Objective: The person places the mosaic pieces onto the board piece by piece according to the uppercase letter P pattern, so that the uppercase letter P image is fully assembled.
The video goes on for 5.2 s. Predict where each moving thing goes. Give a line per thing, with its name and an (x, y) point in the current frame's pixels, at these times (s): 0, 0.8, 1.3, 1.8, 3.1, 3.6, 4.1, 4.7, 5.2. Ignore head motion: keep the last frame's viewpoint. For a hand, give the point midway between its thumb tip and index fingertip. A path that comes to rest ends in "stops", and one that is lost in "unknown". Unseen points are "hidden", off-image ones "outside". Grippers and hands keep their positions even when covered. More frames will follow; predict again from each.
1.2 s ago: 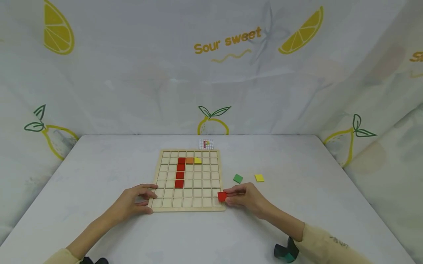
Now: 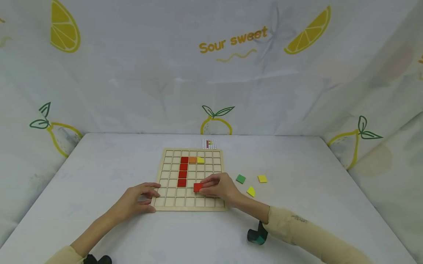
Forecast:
red square tile: (198, 188) (185, 191) (183, 191) stops
right hand: (205, 188) (192, 194) (192, 193) (190, 193) (190, 193) (210, 189) (246, 179) (244, 168) (244, 178)

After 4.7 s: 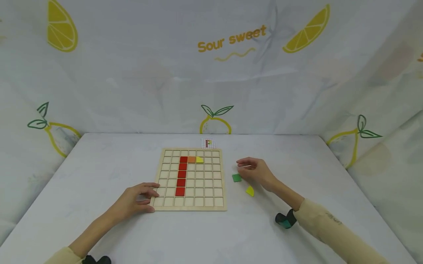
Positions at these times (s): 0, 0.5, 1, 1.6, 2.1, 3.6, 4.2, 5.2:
green square tile: (237, 177) (237, 177) (236, 177) (236, 176) (236, 174) (235, 174) (225, 175) (206, 172)
right hand: (243, 168) (243, 178) (244, 178) (244, 177) (244, 175) (243, 176) (233, 176) (213, 173)

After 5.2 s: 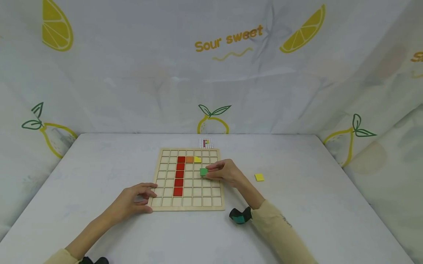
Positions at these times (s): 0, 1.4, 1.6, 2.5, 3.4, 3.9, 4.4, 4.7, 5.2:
green square tile: (204, 172) (192, 174) stops
right hand: (211, 173) (198, 175) (197, 174) (197, 174) (199, 173) (212, 170) (244, 171) (255, 178) (251, 187)

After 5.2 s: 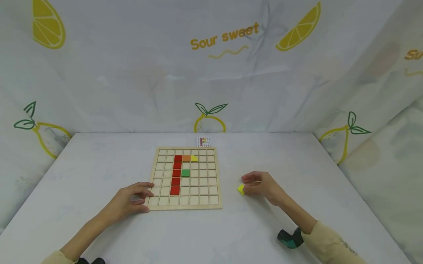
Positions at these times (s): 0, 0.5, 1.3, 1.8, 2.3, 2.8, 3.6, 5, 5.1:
yellow quarter-circle tile: (242, 189) (240, 188) (240, 187) (241, 187) (239, 188) (237, 187) (228, 178) (199, 172) (198, 172)
right hand: (248, 186) (247, 190) (245, 190) (245, 191) (245, 190) (241, 189) (233, 181) (202, 174) (201, 174)

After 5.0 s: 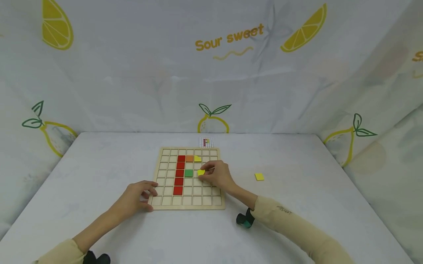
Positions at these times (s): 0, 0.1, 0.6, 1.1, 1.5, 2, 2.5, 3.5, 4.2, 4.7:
right hand: (205, 175) (204, 174) (202, 174) (204, 174) (203, 173) (203, 172) (212, 170) (269, 168) (267, 177) (267, 173)

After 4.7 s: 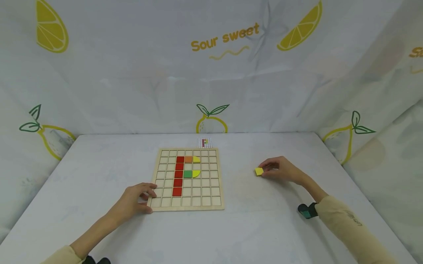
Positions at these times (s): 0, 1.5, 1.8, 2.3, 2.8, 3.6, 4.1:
yellow square tile: (259, 172) (261, 168) (262, 168) (258, 167) (246, 163) (225, 161) (209, 163)
right hand: (266, 172) (269, 168) (271, 169) (266, 168) (253, 165) (232, 162) (216, 163)

